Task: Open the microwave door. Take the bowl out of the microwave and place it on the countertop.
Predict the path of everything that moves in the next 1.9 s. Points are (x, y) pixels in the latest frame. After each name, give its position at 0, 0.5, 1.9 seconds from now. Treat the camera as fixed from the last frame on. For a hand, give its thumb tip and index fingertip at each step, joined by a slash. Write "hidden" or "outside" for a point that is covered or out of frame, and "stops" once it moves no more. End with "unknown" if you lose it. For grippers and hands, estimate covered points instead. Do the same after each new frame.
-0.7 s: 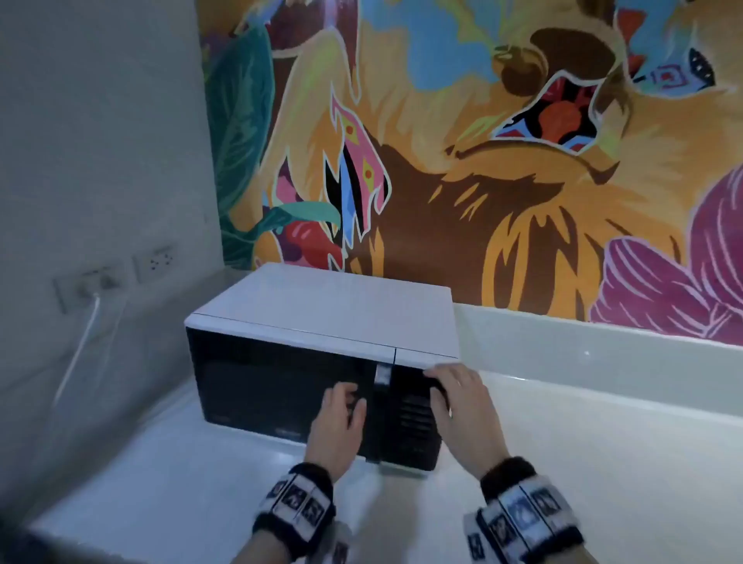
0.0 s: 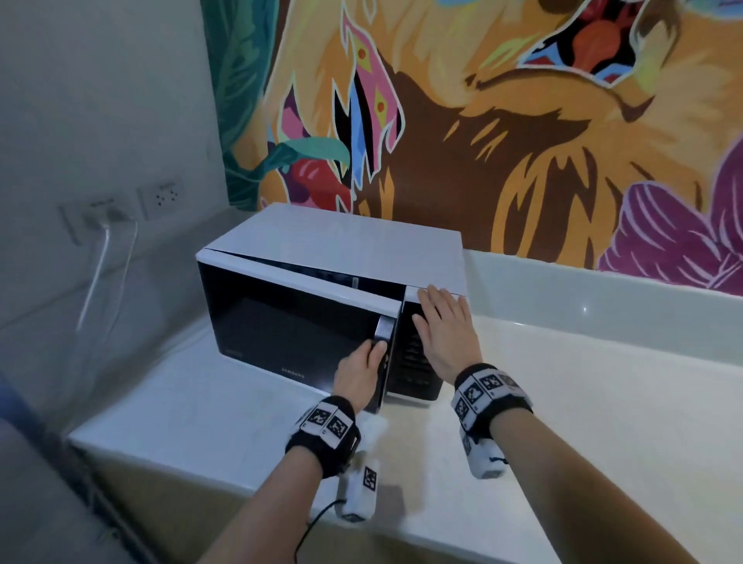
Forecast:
black microwave door with white trim: (297, 329) (298, 325) (115, 364)
left hand: (384, 340)/(386, 357) (406, 315)/(397, 295) (296, 308)/(288, 298)
right hand: (418, 313)/(419, 293) (425, 342)/(418, 322) (345, 298)/(357, 303)

